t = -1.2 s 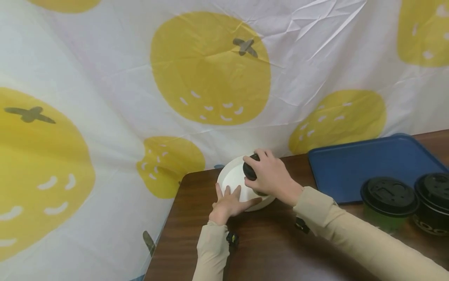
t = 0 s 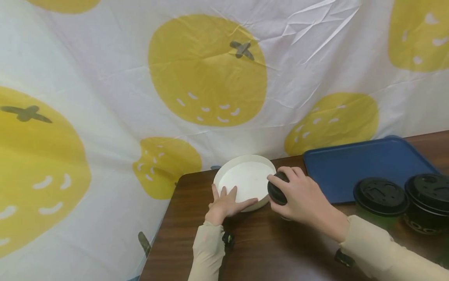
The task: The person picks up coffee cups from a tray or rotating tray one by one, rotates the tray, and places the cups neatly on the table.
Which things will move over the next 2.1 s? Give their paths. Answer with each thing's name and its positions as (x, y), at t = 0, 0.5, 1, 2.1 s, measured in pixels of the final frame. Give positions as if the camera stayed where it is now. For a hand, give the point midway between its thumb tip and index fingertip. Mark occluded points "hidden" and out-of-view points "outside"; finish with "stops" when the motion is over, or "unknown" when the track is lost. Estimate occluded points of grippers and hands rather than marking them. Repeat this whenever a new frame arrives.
small coffee cup with black lid: (280, 190) (314, 218) (362, 245) (396, 256)
right hand: (263, 185) (288, 208) (330, 233) (362, 240)

